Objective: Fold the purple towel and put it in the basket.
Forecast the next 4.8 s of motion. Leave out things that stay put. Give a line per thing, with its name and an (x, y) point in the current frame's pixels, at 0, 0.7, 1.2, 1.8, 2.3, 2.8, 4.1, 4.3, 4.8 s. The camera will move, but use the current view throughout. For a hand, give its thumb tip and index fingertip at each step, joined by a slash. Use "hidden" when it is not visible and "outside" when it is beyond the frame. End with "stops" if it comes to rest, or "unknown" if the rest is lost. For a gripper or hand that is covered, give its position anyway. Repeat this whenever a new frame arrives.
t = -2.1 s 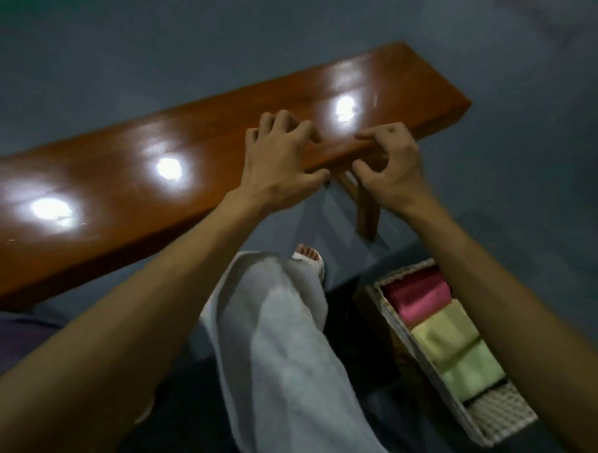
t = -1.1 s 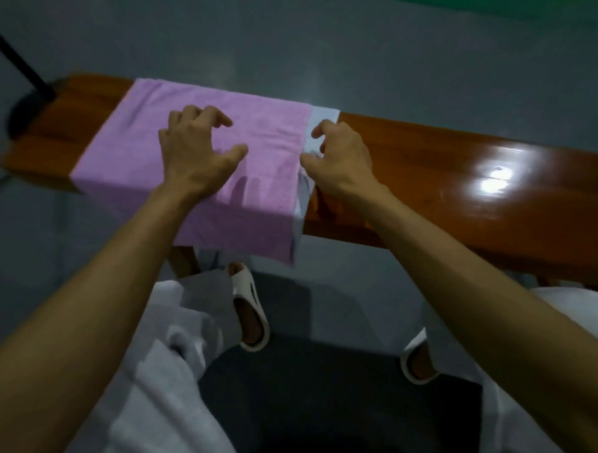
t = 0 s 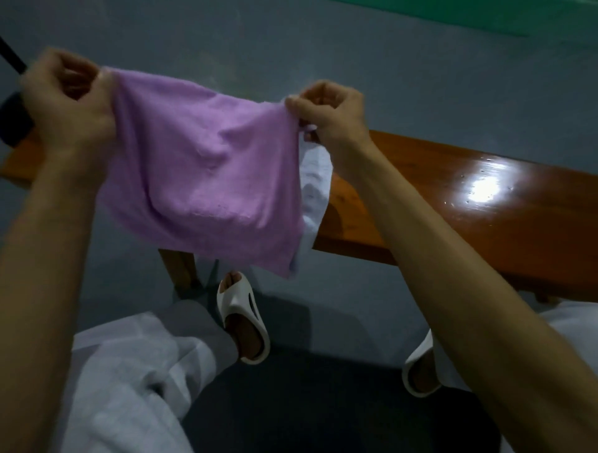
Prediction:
purple towel: (206, 168) (352, 193) (429, 205) (444, 211) (512, 223) (468, 219) (460, 218) (465, 219) (470, 217)

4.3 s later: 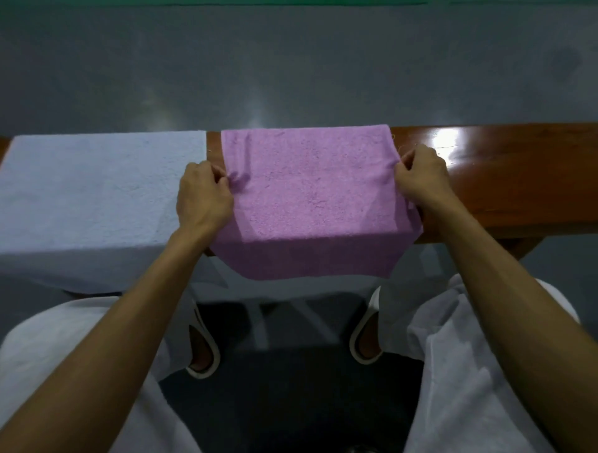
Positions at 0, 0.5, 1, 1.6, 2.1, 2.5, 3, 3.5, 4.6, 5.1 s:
purple towel: (315, 196) (314, 193) (313, 196) (314, 195) (317, 194) (316, 195) (316, 192) (316, 70) (314, 187) (316, 190)
left hand: (219, 174)/(217, 176) (229, 187)/(230, 162) (219, 175)/(212, 167) (222, 172)/(215, 174) (221, 168)/(219, 164) (221, 179)/(217, 169) (210, 159)/(209, 161) (175, 29)/(186, 15) (258, 179)/(256, 171) (273, 178)/(263, 179)
right hand: (400, 162)/(400, 165) (397, 179)/(393, 164) (404, 168)/(406, 154) (416, 151)/(414, 146) (413, 157)/(412, 152) (414, 161)/(412, 155) (420, 156)/(415, 156) (468, 29)/(450, 18) (369, 176)/(375, 171) (366, 158)/(374, 166)

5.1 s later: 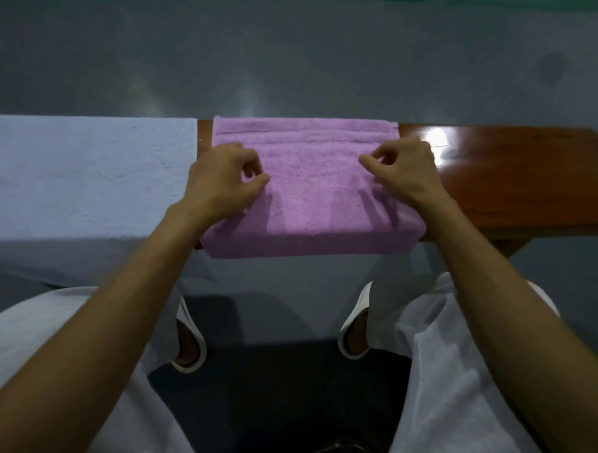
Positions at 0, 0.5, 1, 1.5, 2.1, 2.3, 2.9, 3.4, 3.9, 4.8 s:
purple towel: (310, 185) (308, 185) (308, 185) (310, 187) (311, 187) (312, 186) (311, 189) (313, 184) (302, 142) (303, 175)
left hand: (267, 171)/(257, 171) (282, 178)/(263, 144) (267, 182)/(240, 148) (227, 168)/(193, 165) (220, 155)/(217, 167) (228, 167)/(212, 151) (215, 167)/(211, 147) (208, 133)/(208, 134) (220, 171)/(199, 168) (258, 174)/(232, 166)
right hand: (362, 153)/(370, 163) (329, 174)/(339, 144) (365, 171)/(381, 145) (396, 158)/(409, 157) (401, 152)/(403, 156) (396, 167)/(407, 140) (405, 160)/(403, 140) (420, 122)/(418, 119) (409, 170)/(414, 165) (379, 179)/(385, 171)

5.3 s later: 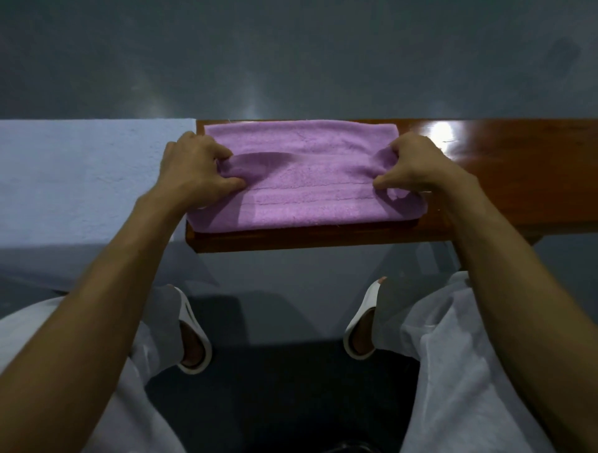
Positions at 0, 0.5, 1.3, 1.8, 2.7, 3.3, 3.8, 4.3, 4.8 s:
purple towel: (305, 175) (308, 173) (306, 163) (306, 163) (310, 168) (339, 171) (298, 172) stops
left hand: (255, 172)/(230, 167) (236, 165)/(225, 160) (301, 169)/(288, 135) (268, 171)/(238, 136) (299, 183)/(284, 148) (264, 140)/(276, 140) (251, 147)/(262, 159) (269, 139)/(265, 123) (286, 168)/(271, 135)
right hand: (376, 187)/(397, 175) (405, 162)/(409, 152) (310, 164)/(319, 127) (360, 158)/(371, 129) (392, 160)/(408, 153) (404, 124)/(399, 119) (251, 154)/(259, 135) (302, 156)/(307, 136) (303, 172)/(316, 134)

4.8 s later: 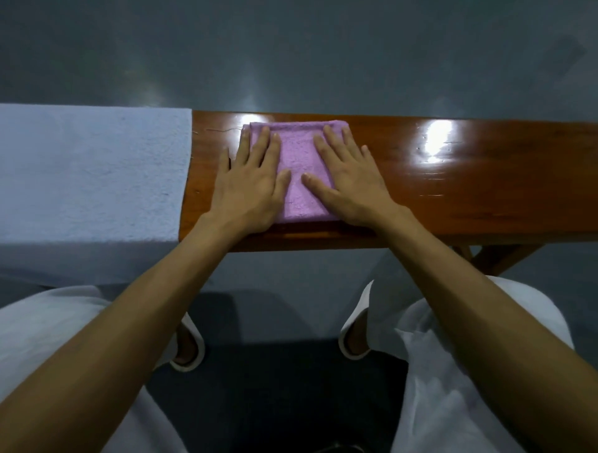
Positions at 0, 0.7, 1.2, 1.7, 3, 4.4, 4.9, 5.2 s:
purple towel: (299, 171) (300, 173) (297, 186) (295, 188) (298, 171) (313, 185) (318, 189) (336, 192)
left hand: (288, 167)/(273, 131) (283, 195)/(278, 161) (272, 250)/(266, 194) (257, 185)/(257, 178) (296, 185)/(292, 150) (286, 189)/(278, 173) (289, 190)/(287, 179) (297, 192)/(303, 179)
right hand: (305, 171)/(320, 131) (316, 198)/(327, 160) (327, 246)/(323, 190) (336, 186)/(334, 184) (312, 162)/(314, 149) (347, 182)/(340, 165) (351, 193)/(352, 170) (383, 188)/(376, 165)

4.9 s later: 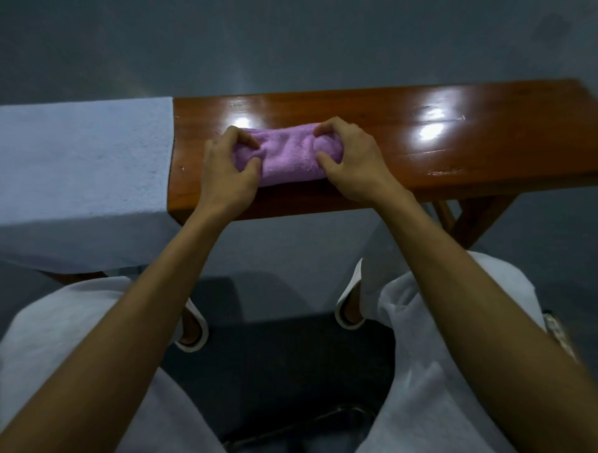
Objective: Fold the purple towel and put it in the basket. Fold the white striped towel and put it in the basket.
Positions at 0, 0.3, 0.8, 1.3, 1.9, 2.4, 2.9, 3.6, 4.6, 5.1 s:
purple towel: (288, 154) (309, 157) (404, 172) (587, 241) outside outside outside (543, 450) outside hidden
left hand: (262, 157)/(258, 147) (267, 157)/(272, 145) (326, 163)/(330, 148) (422, 215)/(439, 185) (505, 290)/(532, 274) (541, 397)/(543, 386) outside/(537, 452) (542, 434)/(523, 400) (455, 224)/(457, 197) (214, 148)/(206, 128)
right hand: (317, 154)/(317, 134) (343, 145)/(336, 126) (408, 162)/(400, 141) (512, 201)/(506, 175) outside/(589, 281) outside/(591, 401) (576, 452)/(568, 440) (565, 451)/(560, 422) (473, 243)/(472, 221) (276, 142)/(274, 124)

